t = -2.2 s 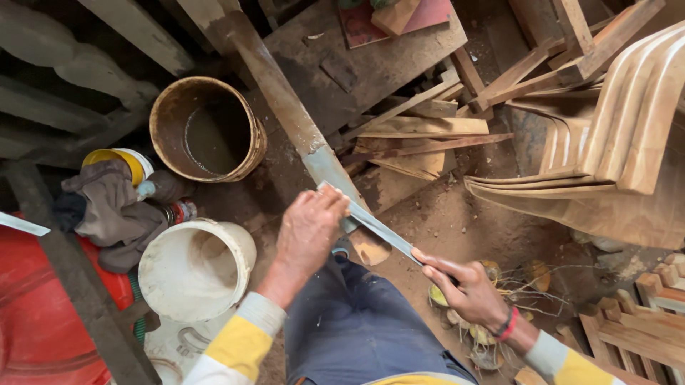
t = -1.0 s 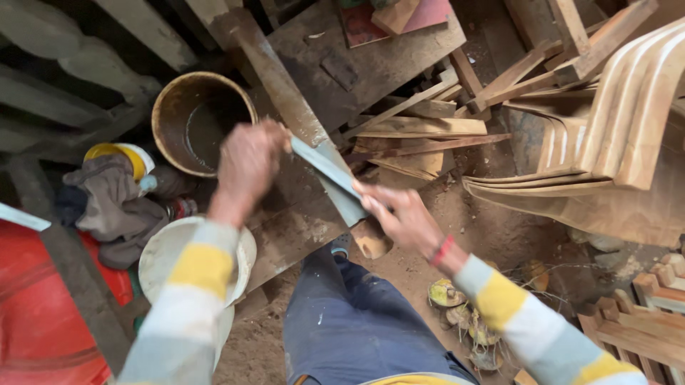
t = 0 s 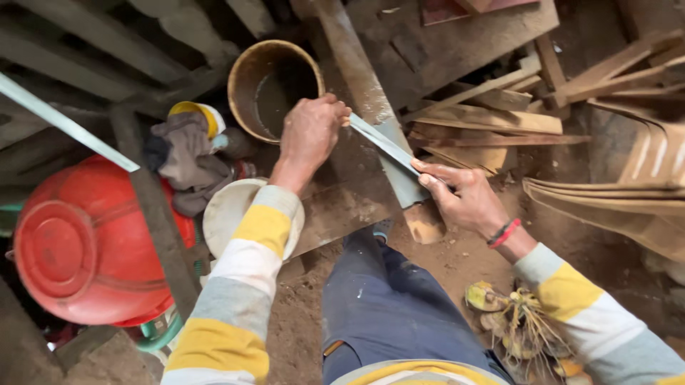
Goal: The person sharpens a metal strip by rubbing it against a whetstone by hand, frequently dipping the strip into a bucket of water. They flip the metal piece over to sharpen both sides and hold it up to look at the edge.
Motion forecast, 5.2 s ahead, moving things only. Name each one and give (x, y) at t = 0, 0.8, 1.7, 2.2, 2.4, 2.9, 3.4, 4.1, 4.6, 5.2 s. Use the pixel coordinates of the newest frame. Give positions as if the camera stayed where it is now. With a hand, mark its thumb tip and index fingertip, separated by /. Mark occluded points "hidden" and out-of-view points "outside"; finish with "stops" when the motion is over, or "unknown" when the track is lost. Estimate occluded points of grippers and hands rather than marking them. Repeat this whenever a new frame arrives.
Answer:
long flat metal strip: (392, 149) (405, 172) (378, 145) (422, 221) (383, 127) (420, 204) (419, 212) (426, 219) (392, 176) (376, 161)
left hand: (341, 116)/(347, 115) (351, 143)/(361, 140) (325, 115)/(335, 114) (369, 186)/(382, 170) (329, 93)/(341, 94) (363, 167)/(373, 157) (365, 183)/(373, 172) (369, 192)/(377, 175) (339, 150)/(345, 145) (321, 141)/(329, 138)
right hand: (425, 181)/(416, 163) (442, 209)/(434, 191) (411, 178)/(405, 161) (460, 258)/(456, 240) (418, 162)/(412, 148) (464, 239)/(453, 221) (465, 245)/(451, 226) (473, 253)/(464, 234) (441, 207)/(428, 192) (421, 190)/(408, 174)

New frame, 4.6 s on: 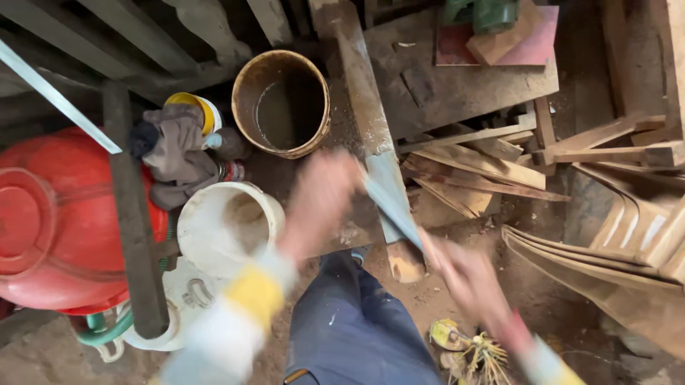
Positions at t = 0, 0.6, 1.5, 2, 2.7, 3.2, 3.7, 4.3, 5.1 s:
long flat metal strip: (398, 217) (384, 199) (414, 246) (410, 253) (409, 262) (384, 190) (390, 185) (384, 189) (383, 178)
left hand: (351, 182)/(358, 178) (334, 168)/(343, 167) (362, 214)/(372, 204) (364, 230)/(370, 224) (359, 228)/(366, 222) (331, 158)/(341, 158) (344, 152)/(352, 151) (337, 154)/(348, 152) (332, 143)/(345, 140)
right hand: (440, 256)/(429, 238) (424, 236)/(413, 216) (460, 285)/(451, 275) (460, 292)/(446, 269) (454, 299)/(443, 279) (424, 224)/(414, 206) (424, 222)/(417, 204) (422, 225)/(416, 212) (418, 211)/(409, 195)

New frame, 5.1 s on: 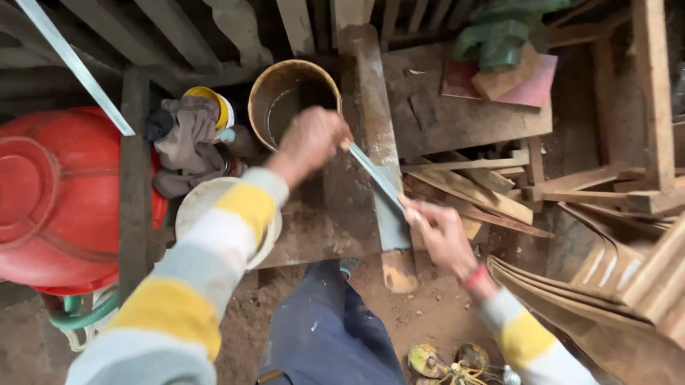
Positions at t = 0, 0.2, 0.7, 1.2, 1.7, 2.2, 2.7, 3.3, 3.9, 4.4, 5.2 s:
long flat metal strip: (382, 182) (380, 190) (377, 169) (401, 239) (386, 226) (378, 158) (344, 178) (298, 125) (273, 80) (266, 81) (462, 116)
left hand: (338, 141)/(350, 140) (339, 155)/(346, 155) (340, 130)/(347, 132) (358, 203)/(369, 200) (342, 196)/(350, 194) (337, 105)/(344, 101) (303, 155)/(317, 153) (244, 81)/(262, 58) (225, 44)/(243, 28) (248, 61)/(253, 59) (462, 100)/(455, 107)
right hand: (411, 218)/(404, 202) (412, 229)/(404, 215) (404, 203)/(398, 187) (435, 292)/(431, 274) (430, 272)/(421, 253) (405, 190)/(402, 176) (396, 246)/(407, 191) (348, 162)/(339, 189) (317, 116)/(312, 145) (304, 110)/(321, 133) (487, 179)/(476, 183)

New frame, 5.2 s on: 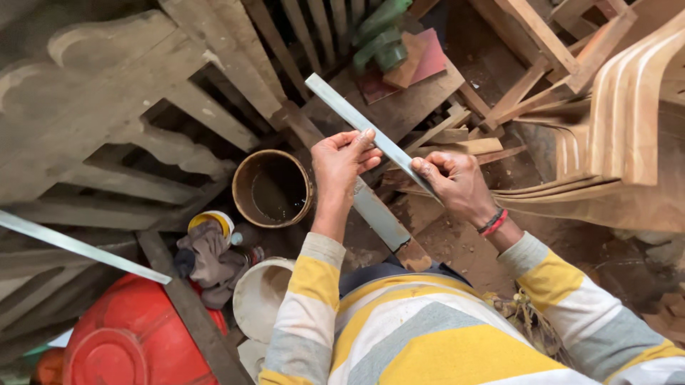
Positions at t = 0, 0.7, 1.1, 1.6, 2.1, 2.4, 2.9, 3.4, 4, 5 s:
long flat metal strip: (377, 138) (380, 130) (376, 131) (372, 133) (365, 144) (363, 148) (358, 146) (370, 165) (329, 167) (221, 166)
left hand: (369, 130)/(369, 134) (381, 132)/(384, 134) (378, 132)/(377, 138) (370, 129)/(369, 130) (348, 134)/(347, 134) (330, 131)/(328, 131) (325, 128)/(323, 129) (317, 128)/(315, 133) (274, 128)/(277, 135) (216, 161)/(214, 161)
right hand: (419, 165)/(416, 170) (421, 156)/(421, 165) (416, 157)/(417, 167) (415, 159)/(414, 165) (412, 168)/(415, 178) (410, 168)/(412, 175) (404, 166)/(406, 174) (402, 176)/(394, 190) (366, 180)/(365, 206) (288, 168)/(283, 174)

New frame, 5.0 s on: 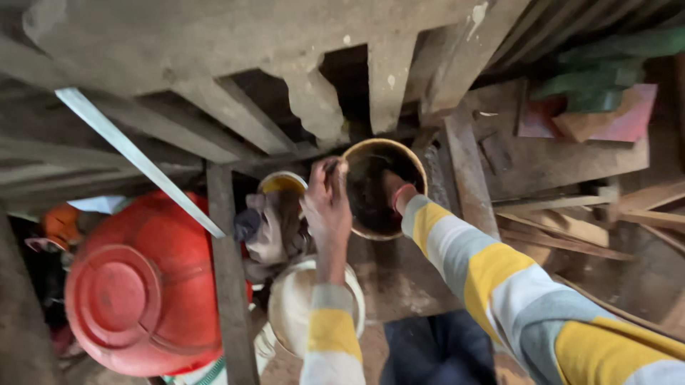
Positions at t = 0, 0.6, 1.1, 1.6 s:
long flat metal strip: (345, 176) (355, 222) (347, 218) (341, 198)
left hand: (343, 169)/(340, 164) (367, 211)/(357, 196) (346, 214)/(340, 204) (344, 197)/(342, 186)
right hand: (377, 175)/(368, 178) (364, 200)/(357, 206) (393, 181)/(384, 188) (376, 171)/(367, 180)

